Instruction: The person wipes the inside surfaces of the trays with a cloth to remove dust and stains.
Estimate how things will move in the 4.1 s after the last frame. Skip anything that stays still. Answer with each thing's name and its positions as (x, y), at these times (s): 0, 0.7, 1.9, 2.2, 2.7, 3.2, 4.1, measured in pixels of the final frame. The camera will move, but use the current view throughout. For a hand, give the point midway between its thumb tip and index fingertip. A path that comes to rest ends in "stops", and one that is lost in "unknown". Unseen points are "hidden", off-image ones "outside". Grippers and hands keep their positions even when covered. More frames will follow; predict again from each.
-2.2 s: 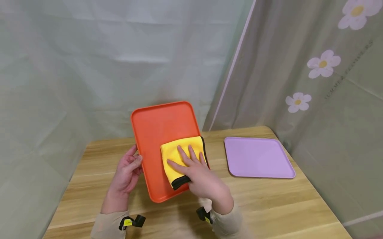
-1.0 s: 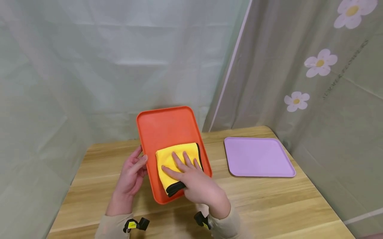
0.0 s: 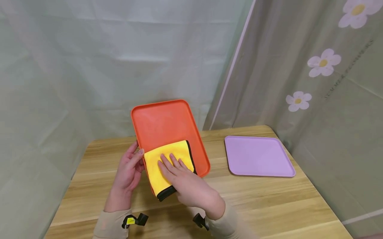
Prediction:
yellow cloth with black trim: (169, 167) (175, 166) (181, 164) (172, 170) (172, 171) (177, 169) (186, 166)
right hand: (163, 175) (172, 172) (175, 169) (168, 177) (169, 179) (176, 176) (184, 172)

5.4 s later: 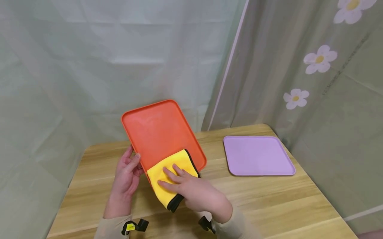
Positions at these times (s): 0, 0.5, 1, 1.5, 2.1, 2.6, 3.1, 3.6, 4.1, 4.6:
orange tray: (164, 146) (163, 144) (162, 145) (163, 148) (160, 146) (160, 147) (167, 151) (170, 153) (169, 149) (164, 148)
yellow cloth with black trim: (172, 178) (179, 173) (187, 167) (178, 178) (173, 183) (187, 172) (188, 178) (186, 186) (179, 190) (186, 182)
right hand: (169, 188) (177, 182) (184, 175) (174, 187) (171, 193) (186, 180) (187, 185) (184, 194) (175, 201) (184, 192)

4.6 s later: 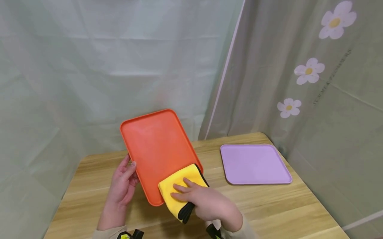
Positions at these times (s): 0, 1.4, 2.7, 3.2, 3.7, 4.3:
orange tray: (162, 156) (161, 158) (149, 181) hidden hidden (142, 188)
yellow cloth with black trim: (183, 190) (198, 181) (214, 172) (215, 173) (216, 173) (220, 174)
left hand: (129, 157) (129, 156) (115, 174) unknown
right hand: (181, 200) (195, 187) (215, 168) (216, 169) (217, 170) (220, 170)

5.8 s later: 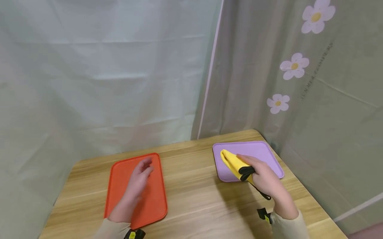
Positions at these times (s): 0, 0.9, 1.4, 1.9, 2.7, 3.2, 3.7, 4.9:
purple tray: (248, 161) (248, 161) (245, 161) (241, 161) (225, 166) (222, 169) (222, 175) (206, 191)
yellow cloth with black trim: (237, 166) (255, 165) (254, 166) (254, 166) (253, 166) (251, 166) (251, 167) (242, 165)
left hand: (143, 163) (199, 152) (210, 156) (207, 157) (199, 159) (194, 157) (190, 160) (182, 183)
right hand: (239, 163) (254, 162) (256, 164) (256, 163) (256, 163) (255, 163) (254, 164) (245, 162)

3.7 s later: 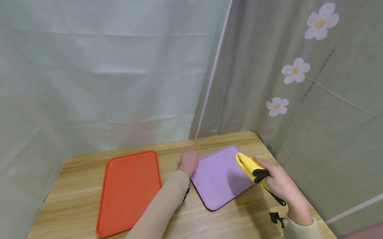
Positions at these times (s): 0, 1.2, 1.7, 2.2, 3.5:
purple tray: (221, 176) (207, 192) (200, 192) (197, 179) (196, 170)
yellow cloth with black trim: (251, 168) (242, 166) (234, 162) (208, 149) (194, 149)
left hand: (188, 160) (181, 182) (176, 182) (172, 180) (172, 182)
right hand: (255, 165) (245, 163) (235, 159) (210, 151) (184, 159)

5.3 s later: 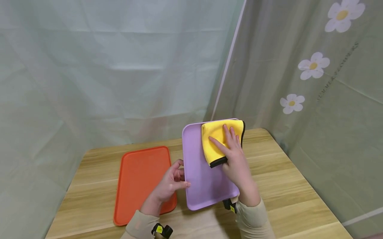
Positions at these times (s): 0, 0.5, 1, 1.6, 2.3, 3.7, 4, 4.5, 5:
yellow cloth with black trim: (222, 141) (220, 142) (211, 145) (203, 148) (207, 146) (216, 143) (210, 147) (198, 151) (198, 152)
right hand: (213, 149) (212, 149) (204, 153) (197, 157) (201, 155) (208, 151) (204, 155) (193, 160) (194, 161)

